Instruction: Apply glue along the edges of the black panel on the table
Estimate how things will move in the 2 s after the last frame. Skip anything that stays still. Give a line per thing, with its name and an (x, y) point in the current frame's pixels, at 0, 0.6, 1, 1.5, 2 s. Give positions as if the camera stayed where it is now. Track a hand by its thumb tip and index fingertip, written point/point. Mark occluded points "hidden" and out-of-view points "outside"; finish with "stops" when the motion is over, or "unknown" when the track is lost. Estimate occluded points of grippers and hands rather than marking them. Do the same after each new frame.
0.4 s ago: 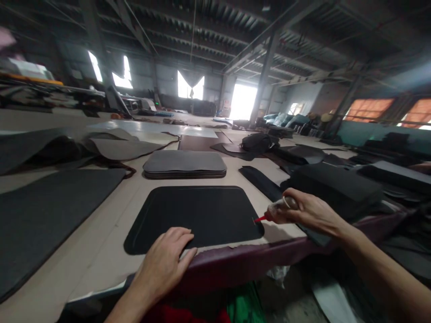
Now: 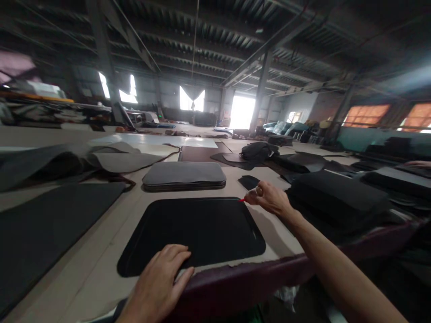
glue bottle with red nozzle: (254, 196) (284, 228) (274, 238) (206, 235) (168, 233)
left hand: (188, 265)/(192, 256) (190, 265)/(192, 255) (188, 265)/(191, 258) (100, 280)/(118, 265) (111, 297)/(132, 283)
right hand: (253, 194)/(260, 193) (285, 228)/(291, 223) (273, 242)/(276, 230) (208, 240)/(211, 225) (168, 238)/(173, 223)

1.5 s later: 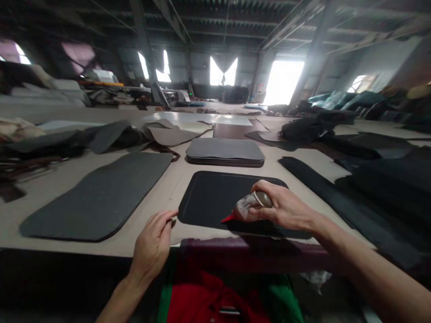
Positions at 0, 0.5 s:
glue bottle with red nozzle: (251, 205) (215, 198)
left hand: (170, 221)/(179, 214) (177, 235)/(189, 229)
right hand: (253, 210)/(255, 198) (216, 202)/(219, 190)

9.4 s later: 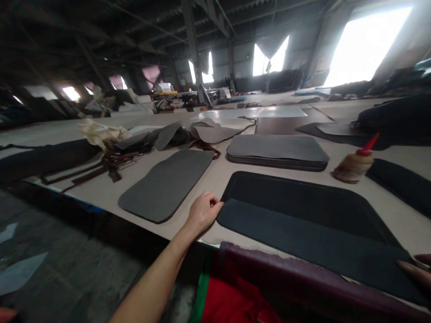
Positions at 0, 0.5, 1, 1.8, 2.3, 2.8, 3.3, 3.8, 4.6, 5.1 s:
glue bottle with red nozzle: (353, 166) (353, 166) (353, 166) (353, 166) (351, 163) (365, 158) (286, 184) (281, 190) (254, 204) (245, 201)
dark fabric strip: (300, 243) (301, 242) (285, 235) stops
left hand: (220, 204)/(218, 208) (218, 206)/(217, 208) (225, 202)/(223, 196) unknown

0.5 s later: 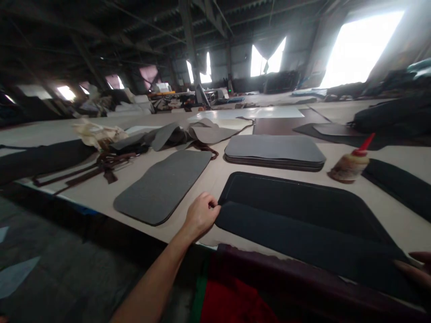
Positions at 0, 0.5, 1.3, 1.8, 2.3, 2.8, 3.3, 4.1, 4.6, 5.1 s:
glue bottle with red nozzle: (349, 166) (349, 166) (349, 166) (347, 163) (361, 158) (284, 184) (279, 191) (252, 205) (242, 202) (262, 204)
dark fabric strip: (298, 242) (283, 236) stops
left hand: (215, 207)/(215, 209) (222, 203)/(220, 197) unknown

